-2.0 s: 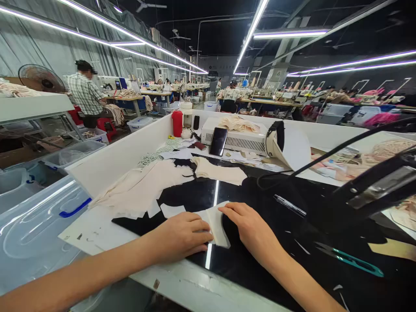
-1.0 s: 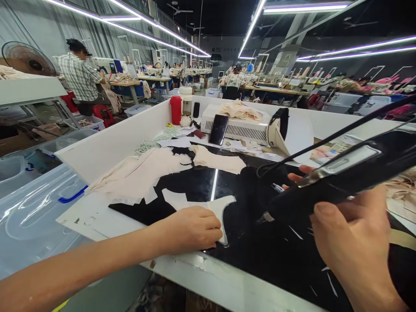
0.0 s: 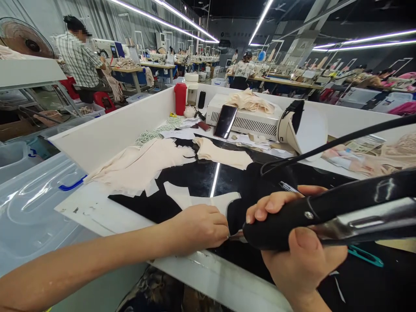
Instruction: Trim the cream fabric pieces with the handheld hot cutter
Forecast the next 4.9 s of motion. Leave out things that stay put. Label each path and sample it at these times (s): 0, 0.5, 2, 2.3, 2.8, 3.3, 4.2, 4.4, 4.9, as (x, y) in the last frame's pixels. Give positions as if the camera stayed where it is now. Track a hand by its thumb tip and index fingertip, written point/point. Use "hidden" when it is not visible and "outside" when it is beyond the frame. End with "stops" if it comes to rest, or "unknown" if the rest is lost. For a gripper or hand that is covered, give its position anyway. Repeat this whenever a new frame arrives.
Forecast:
black handheld hot cutter: (344, 215) (335, 216) (324, 218) (323, 218) (323, 218) (324, 219) (322, 213) (322, 213) (320, 210)
left hand: (229, 235)/(219, 240) (225, 232)/(222, 238) (223, 249)/(224, 234) (223, 248)/(224, 234) (223, 251)/(224, 235) (222, 249)/(223, 235) stops
right hand: (292, 218)/(299, 190) (289, 220)/(300, 193) (285, 217)/(302, 195) (287, 219)/(303, 195) (285, 220)/(301, 195) (286, 217)/(302, 194) (281, 212)/(297, 192) (282, 211)/(298, 193) (273, 205)/(293, 191)

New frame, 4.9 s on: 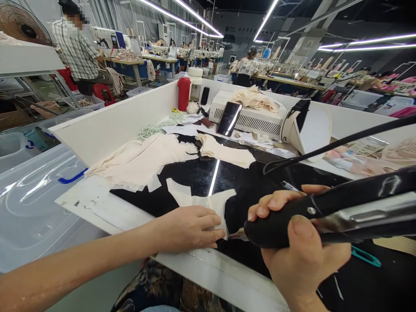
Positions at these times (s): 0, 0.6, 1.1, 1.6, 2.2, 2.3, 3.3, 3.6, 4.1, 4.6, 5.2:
cream fabric piece with sheer white edging: (203, 203) (203, 203) (203, 217) (194, 223) (193, 220) (193, 220) (192, 221) (191, 221) (195, 223) (200, 228) (200, 229)
black handheld hot cutter: (338, 210) (338, 212) (367, 189) (373, 192) (364, 192) (363, 192) (384, 200) (368, 200) (377, 206) (347, 186) (352, 193)
left hand: (221, 245)/(224, 233) (218, 245)/(223, 231) (215, 268)/(221, 253) (233, 241)/(237, 229) (230, 237)/(232, 228) (230, 237)/(232, 228) (227, 238)/(229, 227) (226, 238)/(231, 228) (217, 236)/(222, 229) (223, 236)/(226, 230) (223, 236)/(225, 230)
right hand: (284, 203)/(303, 189) (282, 208)/(302, 194) (311, 181)/(337, 174) (307, 189)/(321, 176) (301, 189)/(316, 177) (301, 191)/(316, 176) (311, 194)/(323, 183) (298, 193)/(314, 183) (306, 200)/(319, 188) (290, 184)/(304, 173) (301, 187)/(317, 176)

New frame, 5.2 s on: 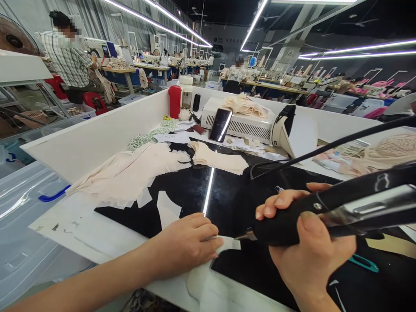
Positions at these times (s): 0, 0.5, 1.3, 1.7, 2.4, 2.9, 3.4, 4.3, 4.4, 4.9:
cream fabric piece with sheer white edging: (195, 244) (195, 244) (195, 244) (195, 239) (195, 231) (192, 229) stops
black handheld hot cutter: (344, 208) (351, 213) (352, 219) (355, 229) (375, 252) (373, 253) (366, 221) (303, 196) (306, 197) (304, 194)
left hand: (220, 251)/(222, 244) (218, 250)/(222, 243) (218, 250)/(222, 244) (197, 243)/(217, 238) (197, 236)/(210, 242) (213, 280)/(220, 244) (218, 292)/(223, 246) (214, 293)/(222, 250) (213, 289)/(222, 249) (210, 290)/(219, 252)
right hand: (293, 202)/(308, 188) (296, 206)/(307, 192) (296, 215)/(308, 196) (295, 219)/(313, 201) (296, 233)/(321, 217) (287, 235)/(313, 219) (293, 215)/(308, 199) (248, 196)/(270, 185) (249, 197)/(271, 187) (252, 195)/(270, 186)

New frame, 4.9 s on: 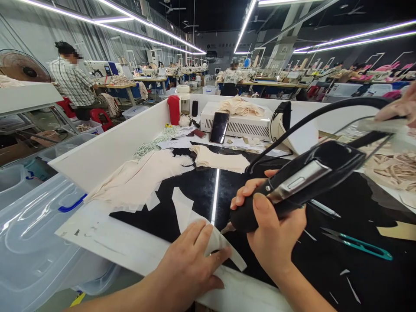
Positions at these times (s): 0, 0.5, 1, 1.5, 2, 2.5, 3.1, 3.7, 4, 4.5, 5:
cream fabric piece with sheer white edging: (200, 229) (199, 229) (198, 229) (204, 235) (210, 220) (210, 222) (201, 227) (202, 224) stops
black handheld hot cutter: (296, 184) (282, 178) (288, 181) (298, 170) (361, 201) (351, 213) (352, 213) (350, 215) (337, 216) (321, 202) (312, 196)
left hand: (223, 289)/(228, 249) (224, 292)/(229, 249) (223, 291)/(229, 249) (201, 244)/(217, 242) (207, 228)/(212, 225) (208, 230)/(212, 224) (235, 257)/(234, 262) (229, 251)/(233, 248) (226, 252)/(233, 248) stops
right hand: (249, 189)/(266, 180) (237, 185)/(256, 173) (243, 185)/(260, 176) (247, 183)/(268, 174) (292, 199)/(310, 185) (288, 213)/(304, 195) (287, 213)/(305, 196) (289, 212)/(307, 195) (290, 212)/(307, 193) (274, 197)/(299, 184) (271, 187)/(295, 177)

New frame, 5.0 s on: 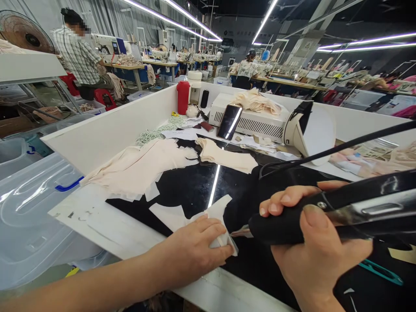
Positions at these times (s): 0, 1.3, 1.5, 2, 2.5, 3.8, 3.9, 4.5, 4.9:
cream fabric piece with sheer white edging: (202, 221) (212, 244) (213, 245) (217, 254) (207, 254) (206, 260) (206, 260) (204, 256) (202, 260)
black handheld hot cutter: (344, 212) (345, 225) (345, 221) (345, 212) (345, 219) (321, 202) (315, 199) (331, 180) (383, 178)
left hand: (222, 251)/(231, 250) (223, 263)/(226, 250) (225, 266)/(228, 251) (233, 280)/(232, 253) (218, 234)/(220, 231) (216, 257)/(222, 239) (215, 256)/(222, 240) (214, 250)/(222, 235) (227, 244)/(225, 237)
right hand: (293, 196)/(321, 187) (289, 207)/(325, 197) (284, 202)/(316, 195) (280, 197)/(310, 191) (288, 207)/(311, 196) (270, 189)/(304, 182) (264, 186)/(297, 180) (267, 176)/(297, 173) (286, 185)/(299, 172)

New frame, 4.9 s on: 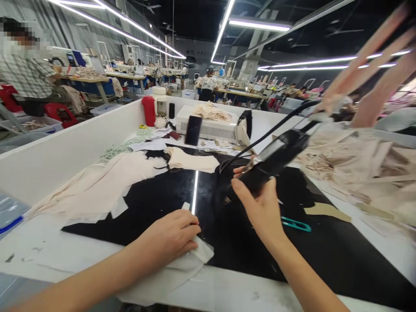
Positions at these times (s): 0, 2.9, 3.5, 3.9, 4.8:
cream fabric piece with sheer white edging: (179, 264) (186, 282) stops
black handheld hot cutter: (273, 163) (322, 176) stops
left hand: (200, 242)/(198, 235) (210, 275)/(208, 271) (207, 275)/(207, 273) (208, 274)/(208, 272) (208, 275)/(206, 276)

